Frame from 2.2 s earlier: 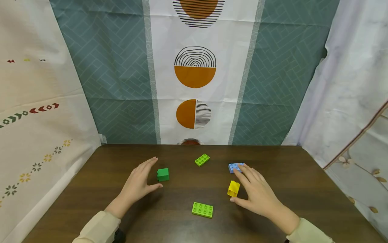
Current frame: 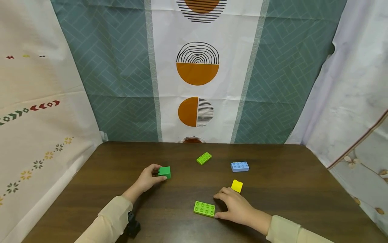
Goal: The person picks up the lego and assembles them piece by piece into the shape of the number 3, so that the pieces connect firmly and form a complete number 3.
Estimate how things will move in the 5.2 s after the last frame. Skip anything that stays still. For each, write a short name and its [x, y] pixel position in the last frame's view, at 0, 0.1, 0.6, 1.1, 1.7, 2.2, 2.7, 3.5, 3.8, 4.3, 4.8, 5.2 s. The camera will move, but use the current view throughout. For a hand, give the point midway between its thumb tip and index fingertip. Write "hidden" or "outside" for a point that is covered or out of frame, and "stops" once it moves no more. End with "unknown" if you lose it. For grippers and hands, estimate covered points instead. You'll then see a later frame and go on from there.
dark green square brick: [165, 173] [165, 173] [165, 173] [165, 172] [166, 174] [172, 175] [182, 177] [198, 189] [205, 195] [209, 198] [211, 198] [213, 199]
left hand: [161, 174] [161, 174] [162, 174] [162, 171] [164, 172] [171, 172] [182, 175] [198, 190] [205, 195] [210, 198] [212, 198] [213, 201]

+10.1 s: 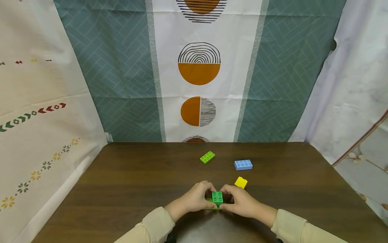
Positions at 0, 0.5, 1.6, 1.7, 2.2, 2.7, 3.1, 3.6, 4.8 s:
lime green flat plate: [210, 200] [209, 205] [211, 209] stops
light blue long brick: [243, 165] [243, 165] [243, 165] [243, 165] [243, 165] [243, 165] [244, 164] [241, 163] [230, 161]
left hand: [214, 203] [214, 202] [222, 156] [224, 156] [233, 159] [238, 166] [238, 165] [235, 165] [224, 163]

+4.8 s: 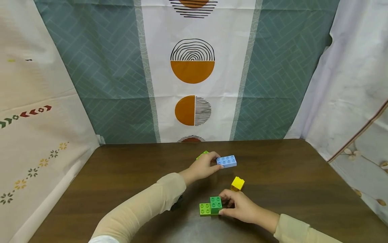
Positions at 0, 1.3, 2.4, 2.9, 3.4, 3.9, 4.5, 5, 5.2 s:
light blue long brick: [227, 162] [213, 183] [212, 200] stops
left hand: [220, 164] [206, 186] [204, 203] [204, 204] [204, 204] [205, 204] [204, 203] [206, 203] [209, 202]

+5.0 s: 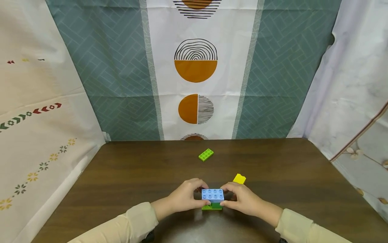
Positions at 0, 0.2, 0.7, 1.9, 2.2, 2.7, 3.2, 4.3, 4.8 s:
right hand: [217, 199] [217, 197] [230, 183] [239, 182] [237, 184] [238, 186] [240, 183] [236, 181] [228, 181]

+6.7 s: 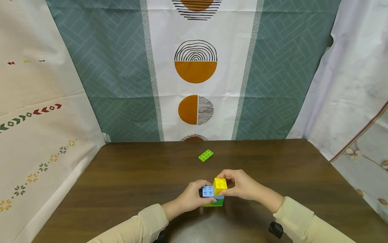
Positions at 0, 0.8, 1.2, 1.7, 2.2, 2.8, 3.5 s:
left hand: [213, 196] [214, 196] [214, 196] [214, 196] [213, 197] [202, 165] [203, 155]

